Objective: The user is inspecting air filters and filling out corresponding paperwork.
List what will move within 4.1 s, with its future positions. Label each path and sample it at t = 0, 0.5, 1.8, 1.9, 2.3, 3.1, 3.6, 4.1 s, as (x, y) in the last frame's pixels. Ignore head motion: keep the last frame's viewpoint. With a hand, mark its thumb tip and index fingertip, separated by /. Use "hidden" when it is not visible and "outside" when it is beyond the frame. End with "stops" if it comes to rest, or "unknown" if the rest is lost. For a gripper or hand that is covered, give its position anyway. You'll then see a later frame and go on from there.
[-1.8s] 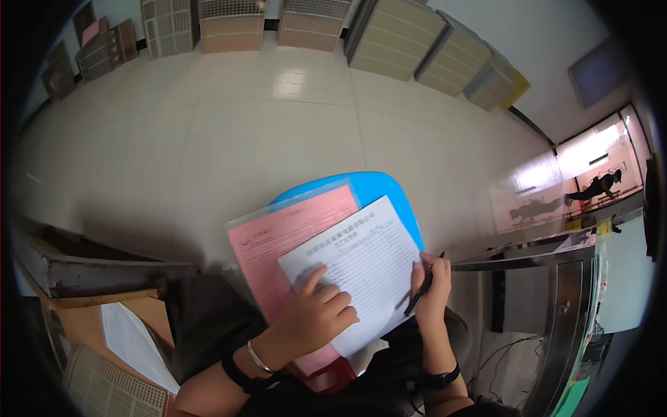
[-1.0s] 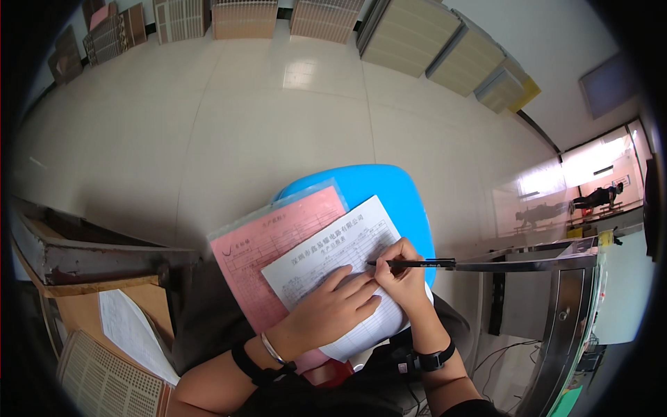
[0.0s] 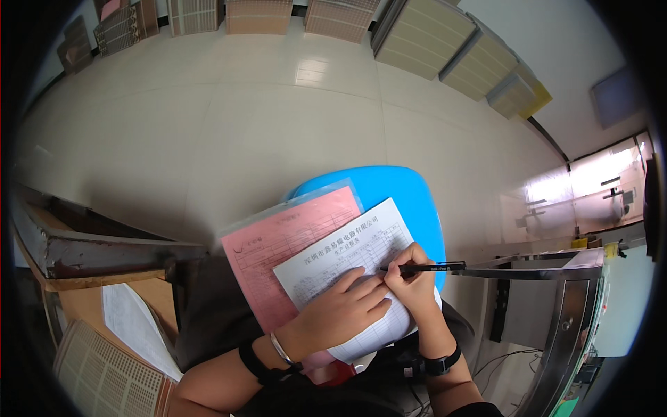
white report form pad: (352, 279) (350, 281) (352, 276) (352, 277) (353, 277) (353, 277) (354, 279) (360, 291)
pink form in plastic sleeve: (271, 259) (297, 229) (266, 249) (266, 249) (266, 249) (266, 249) (266, 249) (253, 263)
black pen: (423, 268) (433, 263) (437, 253) (437, 253) (437, 252) (438, 250) (447, 248) (396, 287)
left hand: (374, 312)/(385, 302) (293, 220)/(289, 209) (385, 309)/(397, 293) (385, 309)/(397, 293) (385, 310)/(397, 295) (385, 310)/(397, 294) (364, 295)/(379, 280) (229, 301)/(232, 297)
right hand: (388, 265)/(399, 268) (401, 255)/(410, 258) (405, 250)/(414, 254) (403, 250)/(413, 253) (404, 250)/(415, 254) (406, 246)/(418, 251) (418, 242)/(424, 247) (388, 271)/(386, 257)

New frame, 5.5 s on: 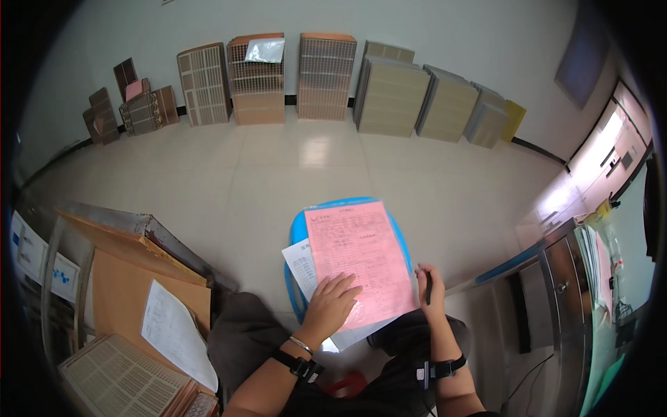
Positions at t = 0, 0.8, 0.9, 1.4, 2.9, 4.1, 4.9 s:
pink form in plastic sleeve: (360, 263) (355, 242) (354, 242) (358, 243) (361, 233) stops
black pen: (428, 287) (414, 284) (410, 282) (427, 271) (371, 251) (375, 250) (381, 248)
left hand: (353, 301)/(359, 289) (359, 304)/(357, 282) (360, 304)/(358, 283) (355, 288)/(352, 263) (303, 278)/(318, 274) (308, 278)/(323, 275) (312, 282)/(324, 276)
right hand: (421, 272)/(419, 267) (409, 270)/(414, 266) (406, 270)/(412, 262) (410, 241)/(398, 239) (347, 253)/(354, 254) (355, 249)/(362, 252) (360, 248)/(366, 252)

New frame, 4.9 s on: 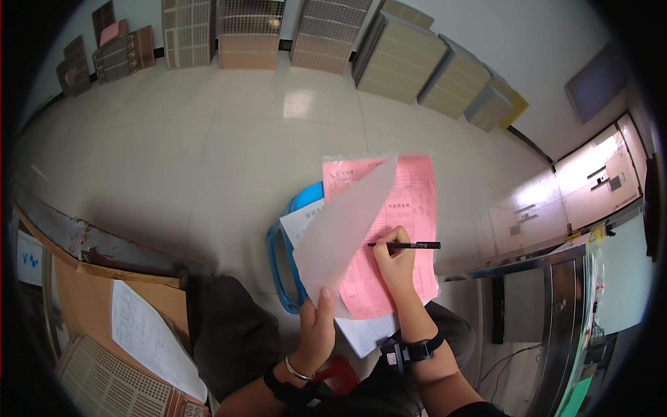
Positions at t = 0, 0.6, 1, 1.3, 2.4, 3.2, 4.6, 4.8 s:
white report form pad: (363, 330) (363, 330) (363, 330) (363, 330) (363, 330) (371, 331) (603, 291) (586, 292)
pink form in plastic sleeve: (382, 229) (382, 229) (382, 229) (381, 229) (381, 229) (369, 250) (311, 245) (300, 258)
black pen: (404, 245) (402, 244) (401, 245) (401, 244) (403, 244) (439, 293) (593, 328) hidden
left hand: (326, 292)/(336, 278) (322, 290)/(336, 276) (323, 289)/(336, 276) (323, 290)/(335, 276) (324, 291)/(336, 276) (363, 322)/(357, 305) (266, 333)/(257, 308) (261, 321)/(255, 302)
right hand: (378, 241)/(386, 247) (374, 241)/(384, 247) (373, 242)/(382, 248) (372, 242)/(381, 247) (377, 242)/(386, 247) (426, 281)/(427, 275) (594, 316)/(591, 314) (586, 332)/(589, 327)

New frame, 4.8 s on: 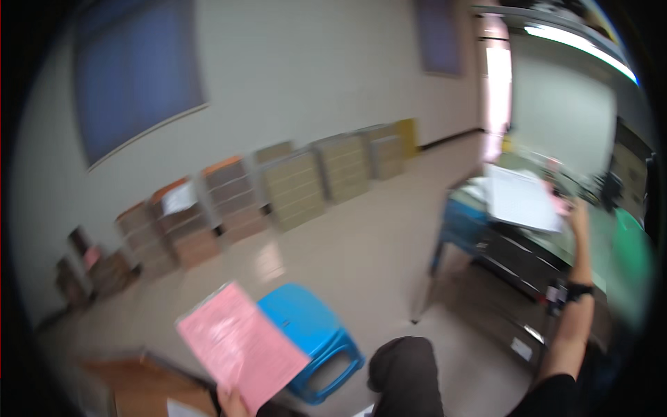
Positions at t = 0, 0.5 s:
pink form in plastic sleeve: (241, 347) (196, 365)
left hand: (236, 385)/(231, 377) (210, 407)/(206, 400)

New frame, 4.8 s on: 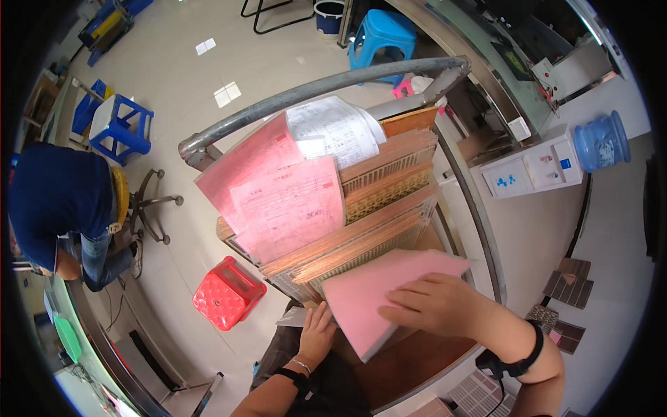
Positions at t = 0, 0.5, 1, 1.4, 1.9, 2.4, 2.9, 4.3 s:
pink form in plastic sleeve: (386, 294) (371, 274) (360, 213) (360, 213) (360, 213) (360, 213) (360, 213) hidden
white form in plastic sleeve: (294, 317) (295, 317) (332, 309) (291, 233) (261, 240) (249, 254) (264, 220) hidden
left hand: (333, 329)/(335, 326) (277, 331)/(282, 325) (262, 309)/(263, 301) (279, 283)/(270, 280) (279, 290)/(273, 285) (276, 293)/(271, 287) (255, 308)/(258, 301) (387, 359)/(388, 355)
right hand: (409, 313)/(391, 307) (378, 295)/(362, 272) (403, 291)/(377, 277) (394, 193)/(365, 179) (311, 198)/(280, 195) (243, 234)/(235, 230) (330, 225)/(324, 196) outside/(245, 413)

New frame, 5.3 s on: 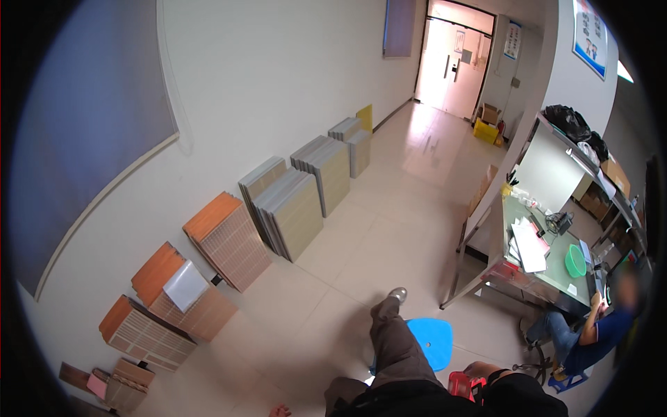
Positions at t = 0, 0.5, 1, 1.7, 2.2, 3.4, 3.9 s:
bundle of gray panels: (298, 219) (298, 219) (298, 219) (298, 219) (302, 225) (314, 226) (319, 231)
left hand: (284, 409)/(285, 407) (279, 393)/(281, 391) (275, 294)/(275, 291) (271, 234)/(273, 237) (268, 227)/(269, 236) (277, 235)/(277, 242) (274, 247)/(285, 249)
right hand: (464, 371)/(462, 372) (417, 334)/(413, 332) (465, 257)/(464, 258) (324, 185)/(323, 186) (308, 187)/(314, 189) (320, 188)/(322, 190) (325, 190)/(327, 192)

